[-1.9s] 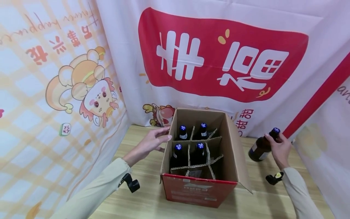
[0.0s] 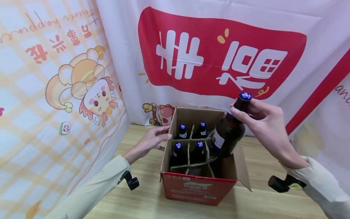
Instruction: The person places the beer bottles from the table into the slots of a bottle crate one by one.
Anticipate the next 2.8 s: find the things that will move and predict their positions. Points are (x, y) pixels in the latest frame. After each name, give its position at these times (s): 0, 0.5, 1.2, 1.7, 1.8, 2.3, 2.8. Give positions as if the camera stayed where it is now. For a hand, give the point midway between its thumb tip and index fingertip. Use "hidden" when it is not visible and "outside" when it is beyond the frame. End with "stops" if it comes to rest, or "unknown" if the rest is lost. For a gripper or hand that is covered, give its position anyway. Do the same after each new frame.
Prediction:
brown beer bottle with blue cap: (229, 129) (205, 150) (197, 161) (198, 169) (197, 169) (201, 172) (201, 174)
right hand: (231, 107) (201, 132) (189, 149) (190, 166) (190, 167) (196, 168) (194, 161)

